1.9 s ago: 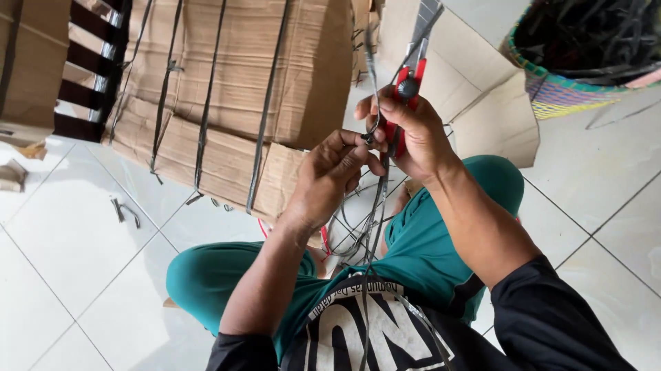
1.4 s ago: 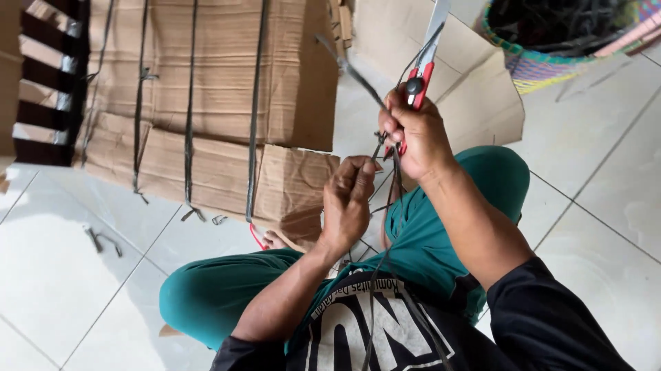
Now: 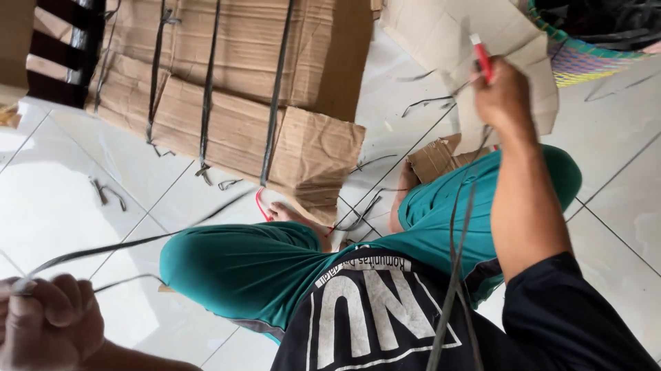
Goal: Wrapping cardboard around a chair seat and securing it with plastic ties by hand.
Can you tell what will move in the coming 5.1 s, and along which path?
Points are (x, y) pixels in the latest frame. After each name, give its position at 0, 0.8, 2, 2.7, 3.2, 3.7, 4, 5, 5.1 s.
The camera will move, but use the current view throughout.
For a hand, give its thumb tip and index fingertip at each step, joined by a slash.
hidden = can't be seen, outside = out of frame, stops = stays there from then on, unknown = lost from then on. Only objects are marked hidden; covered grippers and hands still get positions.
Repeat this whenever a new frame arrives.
red utility knife: (482, 58) (387, 163) (374, 209) stops
long black plastic tie: (114, 247) (328, 203) (407, 161) (431, 125) (495, 61) (520, 91) (541, 115) (322, 93) (322, 91)
left hand: (14, 299)/(25, 286) (303, 213)/(315, 215) (387, 160)/(400, 171) (381, 156)/(389, 164) (384, 155)/(393, 155) (422, 172)/(406, 148) (478, 109)/(506, 122) (183, 72)/(198, 69) (200, 76)/(214, 74)
right hand: (475, 77)/(479, 73) (386, 148)/(393, 154) (419, 171)/(417, 157) (487, 130)/(470, 102) (602, 42)/(609, 43) unknown

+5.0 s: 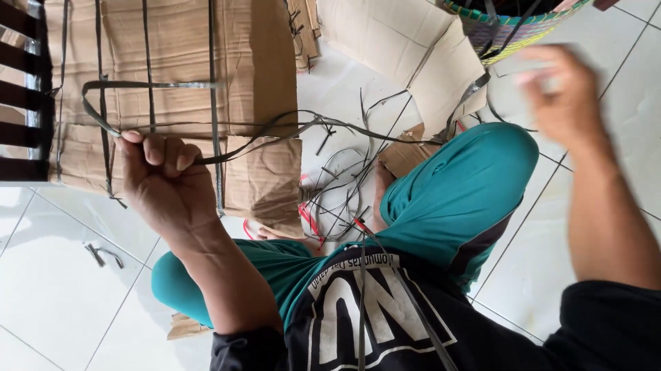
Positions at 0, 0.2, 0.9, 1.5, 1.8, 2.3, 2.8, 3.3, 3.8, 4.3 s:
long black plastic tie: (263, 134) (261, 134) (292, 97) (336, 172) (253, 185) (302, 161) (323, 170) (260, 162) (227, 166) (232, 176)
left hand: (118, 143)/(130, 139) (134, 146)/(145, 143) (235, 169)/(207, 146) (243, 235)/(254, 251) (128, 259)/(149, 269) (125, 261)/(126, 263) (313, 190)/(306, 173) (103, 226)/(111, 230) (35, 261)/(54, 260) (63, 256)/(69, 248)
right hand: (522, 86)/(520, 58) (391, 127)/(381, 88) outside (416, 104)/(428, 120) (367, 123)/(354, 129) (346, 131)/(345, 138) (332, 154)/(332, 160) (372, 111)/(364, 111) (387, 109)/(377, 104) (387, 91)/(377, 91)

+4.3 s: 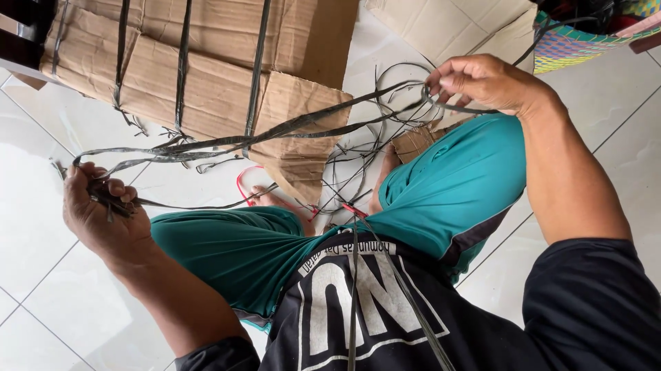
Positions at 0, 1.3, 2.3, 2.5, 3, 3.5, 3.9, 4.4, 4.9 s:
red utility knife: (352, 209) (352, 209) (352, 209) (352, 209) (352, 209) (352, 209) (352, 209) (357, 208) (380, 206)
long black plastic tie: (268, 134) (266, 127) (299, 156) (323, 167) (335, 173) (316, 183) (280, 172) (275, 163) (303, 152)
left hand: (71, 174)/(80, 167) (182, 179)/(191, 171) (279, 209)/(248, 191) (351, 251)/(346, 217) (350, 224)/(355, 226) (324, 234)/(326, 243) (178, 241)/(193, 249) (204, 229)/(222, 226) (316, 189)/(331, 197)
right hand: (442, 88)/(429, 86) (405, 121)/(391, 117) (303, 227)/(304, 218) (328, 255)/(323, 248) (360, 215)/(361, 220) (333, 220)/(340, 225) (342, 194)/(347, 199) (335, 202)/(351, 193) (361, 200)/(367, 195)

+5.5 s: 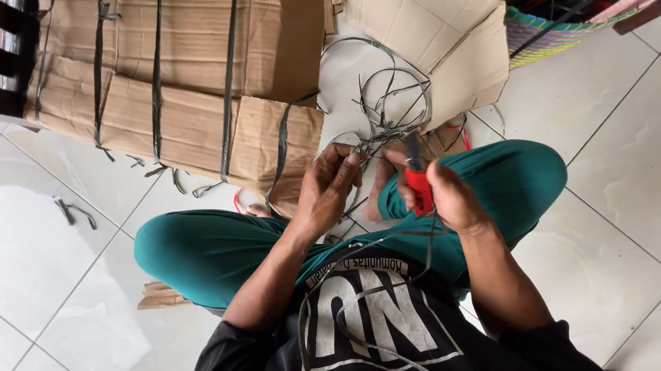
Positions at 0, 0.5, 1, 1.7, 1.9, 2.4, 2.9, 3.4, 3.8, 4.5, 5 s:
red utility knife: (417, 180) (408, 193) (384, 178) (493, 157) (419, 176) (360, 189) (358, 192) (354, 195) (342, 203) stops
long black plastic tie: (356, 153) (371, 151) (367, 163) (342, 165) (346, 168) (300, 168) (278, 141) (251, 134) (256, 105) (379, 111) (348, 113)
left hand: (355, 154)/(366, 156) (366, 154)/(377, 161) (366, 161)/(372, 169) (349, 174)/(345, 182) (349, 163)/(364, 170) (361, 177)/(357, 171) (266, 168)/(264, 167) (234, 157)/(233, 158) (258, 128)/(261, 127) (352, 140)/(357, 142) (349, 121)/(344, 122)
right hand: (436, 161)/(392, 168) (414, 174)/(386, 141) (385, 177)/(372, 141) (486, 141)/(479, 118) (418, 161)/(407, 174) (352, 164)/(353, 163) (359, 167)/(368, 163) (346, 179)/(362, 171) (352, 66)/(343, 49) (432, 21)/(411, 3) (421, 57)/(411, 52)

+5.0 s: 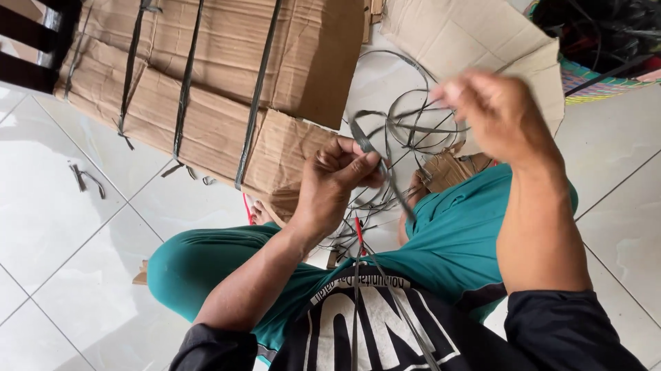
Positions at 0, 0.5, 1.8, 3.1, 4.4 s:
long black plastic tie: (370, 149) (375, 128) (365, 155) (372, 161) (373, 156)
left hand: (370, 158)/(365, 157) (374, 162)/(366, 168) (374, 160)/(374, 168) stops
right hand: (452, 100)/(442, 93) (420, 141)/(412, 150) (376, 170)/(369, 153) (380, 160)/(375, 157) (384, 157)/(379, 154)

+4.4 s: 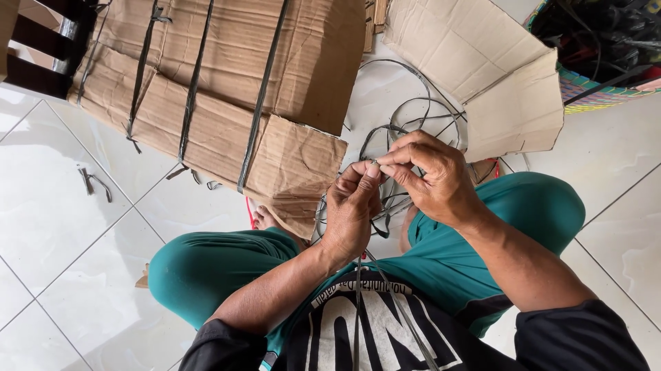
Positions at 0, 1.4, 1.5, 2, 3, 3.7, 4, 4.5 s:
long black plastic tie: (376, 163) (396, 154) (400, 150) (381, 156) (274, 157) (308, 148) (318, 147) (329, 152)
left hand: (371, 164)/(379, 175) (384, 162)/(394, 163) (391, 170)/(396, 172) (386, 171)/(387, 176) (232, 136)/(234, 136) (304, 153)/(310, 154) (314, 157)/(317, 158) (322, 167)/(324, 165)
right hand: (386, 164)/(382, 161) (401, 160)/(403, 171) (403, 157)/(405, 167) (399, 169)/(389, 158) (333, 159)/(324, 156) (321, 152)/(318, 150) (328, 148)/(325, 147) (343, 137)/(341, 138)

